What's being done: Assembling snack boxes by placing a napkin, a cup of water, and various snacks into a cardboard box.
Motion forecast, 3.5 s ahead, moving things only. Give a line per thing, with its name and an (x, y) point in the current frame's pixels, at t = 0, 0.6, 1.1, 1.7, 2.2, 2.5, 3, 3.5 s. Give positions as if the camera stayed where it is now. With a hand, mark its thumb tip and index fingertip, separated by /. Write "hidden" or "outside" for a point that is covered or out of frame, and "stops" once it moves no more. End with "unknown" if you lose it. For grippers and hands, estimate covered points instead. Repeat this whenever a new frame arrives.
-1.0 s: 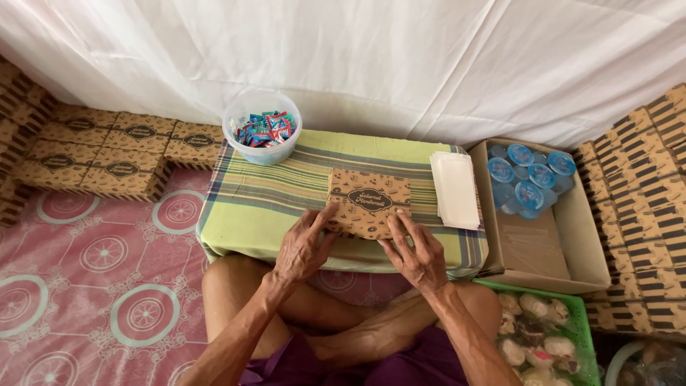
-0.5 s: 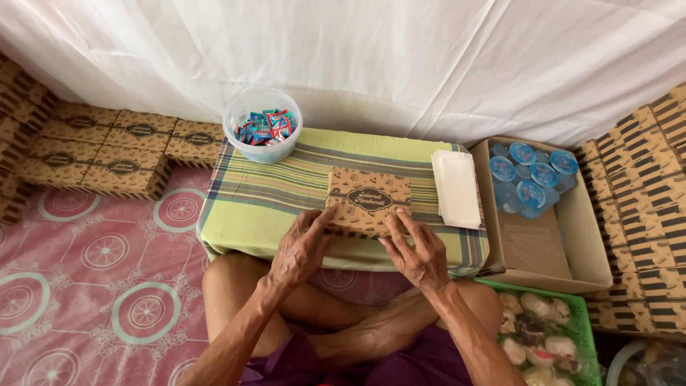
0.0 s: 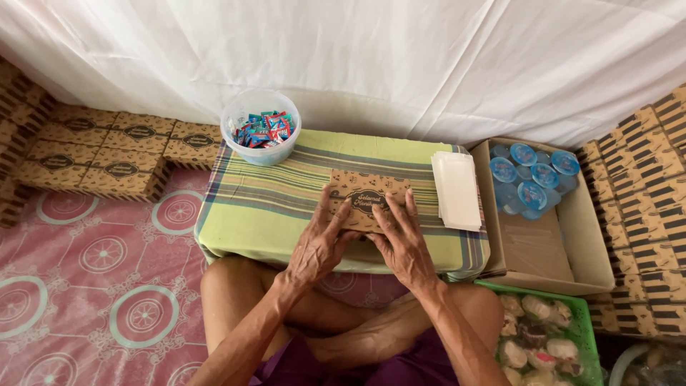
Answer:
brown printed cardboard snack box: (367, 203) (368, 206) (369, 206) (371, 211) (371, 211) (370, 212) (369, 211) (339, 228)
left hand: (357, 233)/(350, 200) (360, 235)/(353, 204) (336, 229)/(350, 209) (325, 238)/(344, 213) (333, 240)/(338, 212) (339, 235)/(326, 208) (336, 242)/(318, 221) (334, 284)/(322, 271)
right hand: (370, 233)/(374, 206) (375, 235)/(367, 219) (404, 241)/(390, 226) (407, 248)/(396, 230) (408, 244)/(406, 223) (406, 211)/(417, 195) (396, 203)/(413, 178) (365, 216)/(371, 195)

